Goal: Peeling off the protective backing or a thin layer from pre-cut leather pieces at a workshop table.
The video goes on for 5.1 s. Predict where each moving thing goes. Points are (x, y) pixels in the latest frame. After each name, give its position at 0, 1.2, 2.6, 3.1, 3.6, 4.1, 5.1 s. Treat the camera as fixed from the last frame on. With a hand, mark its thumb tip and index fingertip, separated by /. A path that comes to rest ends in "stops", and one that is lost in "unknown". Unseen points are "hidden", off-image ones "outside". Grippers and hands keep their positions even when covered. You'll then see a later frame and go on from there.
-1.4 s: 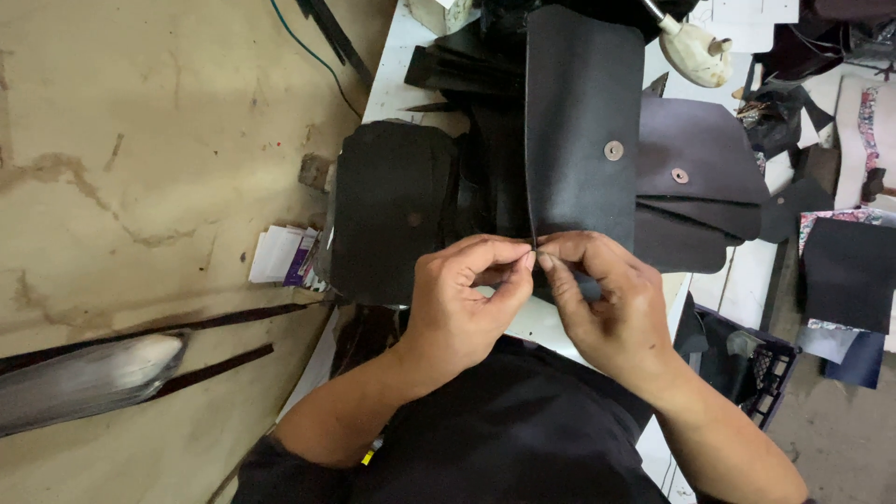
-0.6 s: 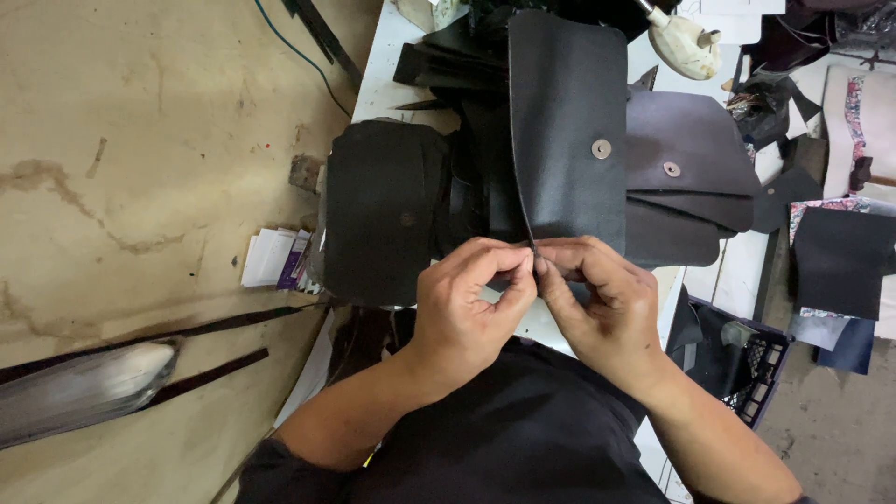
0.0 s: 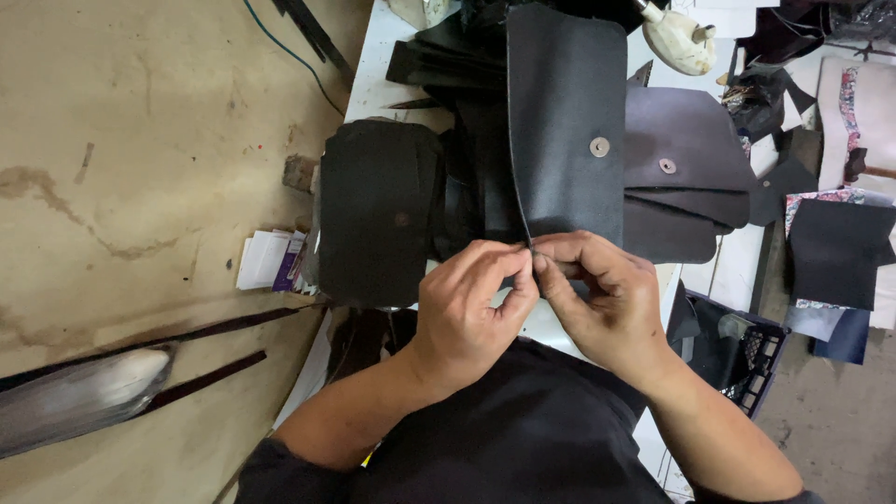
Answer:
black leather flap with metal snap: (566, 133) (559, 138) (554, 142) (553, 146) (561, 149) (567, 143) (570, 153)
left hand: (519, 261)/(528, 260) (509, 259)/(516, 251) (514, 258)/(518, 262) (533, 261)/(529, 274) (539, 256)/(539, 276) (553, 261)/(552, 278) (569, 256)/(568, 286)
right hand: (540, 259)/(533, 260) (530, 252)/(526, 257) (523, 255)/(524, 250) (543, 256)/(558, 267) (569, 257)/(562, 252) (574, 261)/(574, 259) (602, 263)/(587, 253)

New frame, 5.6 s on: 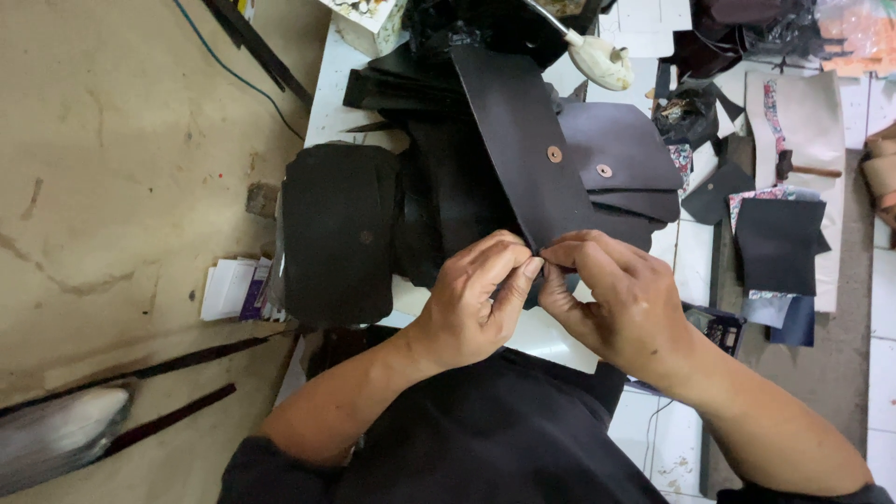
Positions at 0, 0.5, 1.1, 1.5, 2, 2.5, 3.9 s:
black leather flap with metal snap: (521, 148) (516, 160) (523, 150) (532, 146) (516, 142) (502, 166) (531, 186)
left hand: (536, 259)/(531, 281) (548, 271)/(550, 292) (549, 246)/(529, 273) (551, 260)/(532, 280) (563, 274)/(550, 289) (551, 289)/(539, 299) (548, 285)/(535, 325)
right hand: (548, 262)/(548, 265) (562, 261)/(561, 261) (561, 256)/(562, 253) (558, 271)/(558, 260) (574, 266)/(588, 266) (559, 299)/(589, 296) (541, 305)/(556, 331)

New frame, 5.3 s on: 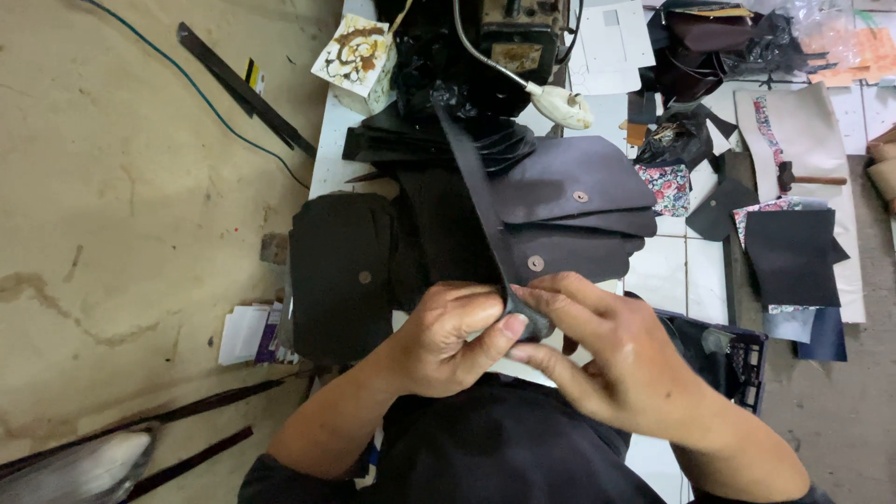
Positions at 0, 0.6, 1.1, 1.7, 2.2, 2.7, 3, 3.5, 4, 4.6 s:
black leather flap with metal snap: (479, 210) (457, 262) (531, 191) (501, 200) (480, 185) (499, 216) (521, 227) (585, 234) (560, 220) (573, 287)
dark leather panel with white strip: hidden (436, 259) (490, 264) (460, 252) (468, 286) (487, 291) (504, 305) (512, 304) (505, 318) (505, 326)
left hand: (516, 322)/(475, 337) (529, 324)/(522, 345) (463, 297)/(429, 327) (514, 296)/(510, 311) (520, 309)/(514, 317) (462, 233)/(456, 245) (485, 256)/(465, 269) (477, 268)/(463, 286) (510, 227)/(528, 185) (509, 244)/(530, 214)
right hand: (513, 355)/(512, 293) (564, 279)/(558, 271) (625, 186)/(621, 214) (555, 206)/(549, 231) (511, 302)/(511, 233) (541, 261)/(523, 254) (582, 277)/(538, 226) (619, 207)/(587, 195) (533, 258)/(546, 205) (548, 258)/(543, 210)

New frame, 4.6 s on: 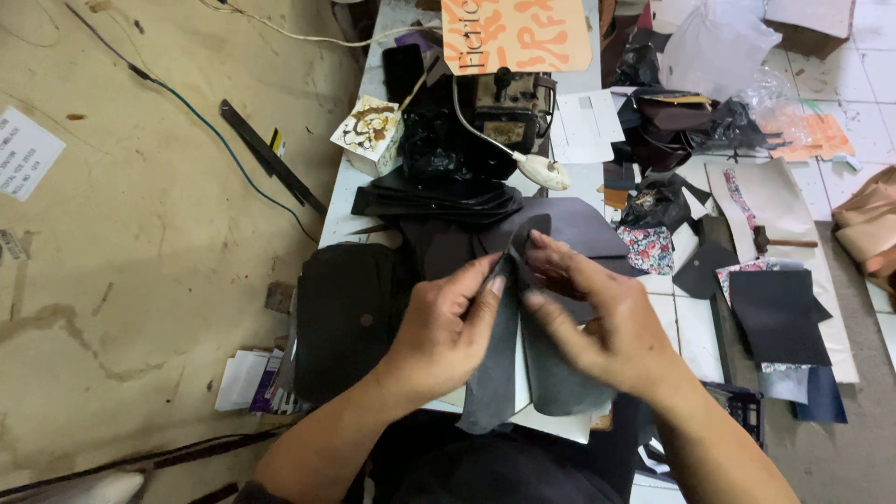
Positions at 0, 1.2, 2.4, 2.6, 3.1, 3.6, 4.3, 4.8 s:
black leather flap with metal snap: (553, 322) (562, 317) (595, 307) (536, 308) (518, 310) (565, 346) (569, 311) (541, 342)
dark leather panel with white strip: (494, 357) (498, 324) (507, 344) (464, 304) (479, 321) (493, 370) (501, 363) (457, 329)
left hand: (496, 284)/(515, 260) (472, 292)/(471, 247) (481, 295)/(487, 303) (489, 287)/(488, 256) (489, 293)/(501, 291) (497, 302)/(509, 296) (477, 298)/(481, 295) (429, 296)/(452, 216)
right hand: (530, 296)/(525, 256) (583, 308)/(541, 269) (625, 255)/(621, 293) (556, 329)/(541, 327) (475, 355)/(514, 262) (520, 296)/(523, 291) (554, 248)/(569, 278) (559, 291)/(577, 314)

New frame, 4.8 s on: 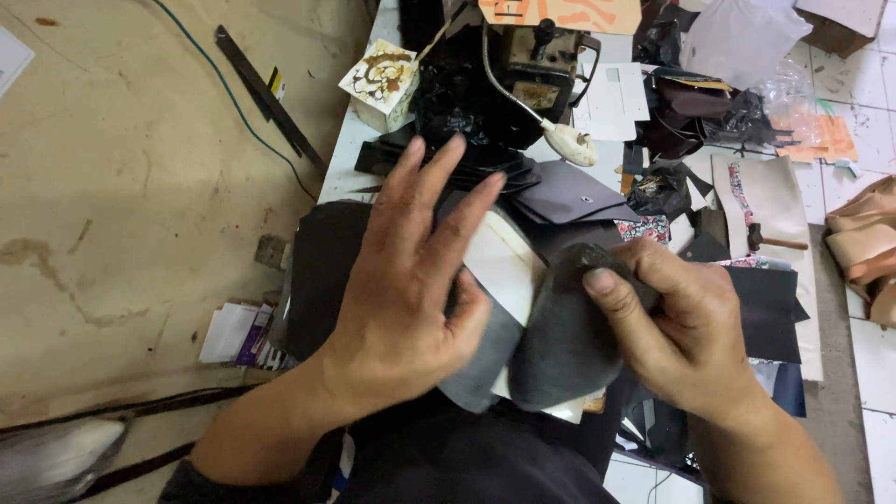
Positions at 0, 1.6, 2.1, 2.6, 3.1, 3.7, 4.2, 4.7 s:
black leather flap with metal snap: (571, 329) (628, 304) (517, 291) (423, 280) (342, 271) (360, 264) (342, 282) (342, 282)
dark leather panel with white strip: (487, 308) (489, 352) (439, 329) (99, 233) (83, 270) (176, 242) (431, 316) (870, 343)
left hand: (456, 269)/(498, 183) (477, 321)/(469, 289) (367, 300)/(357, 283) outside outside (80, 303)/(83, 273) (331, 319)/(325, 301) (348, 240)/(341, 227)
right hand: (598, 277)/(613, 303) (688, 231)/(682, 273) unknown

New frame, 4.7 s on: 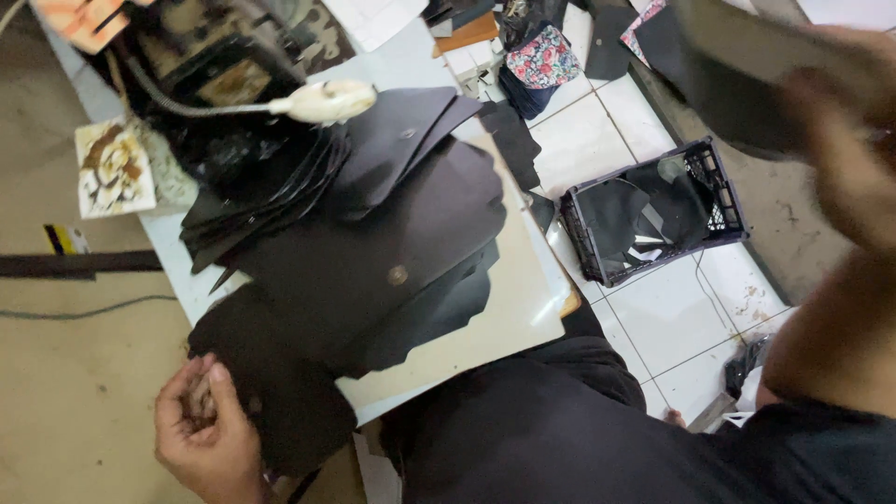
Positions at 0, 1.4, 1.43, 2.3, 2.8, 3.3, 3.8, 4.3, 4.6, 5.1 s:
purplish-black layered leather piece with snap: (395, 144) (395, 144) (395, 144) (281, 158) (282, 257) (285, 274) (245, 257) (204, 229) (259, 239) (295, 241)
left hand: (216, 370)/(201, 363) (277, 361)/(245, 349) (277, 361)/(244, 350) (349, 358)/(289, 315) (269, 322)/(271, 294) (243, 348)/(63, 354) (286, 355)/(100, 291) (310, 342)/(190, 307) (327, 319)/(302, 270) (380, 306)/(363, 258)
right hand: (765, 73)/(759, 42) (423, 207)/(393, 166) (416, 223)/(383, 179) (290, 199)/(286, 154) (302, 327)/(232, 210) (337, 381)/(265, 252) (313, 300)/(270, 263) (334, 255)/(325, 240) (354, 254)/(345, 236) (401, 233)/(399, 233)

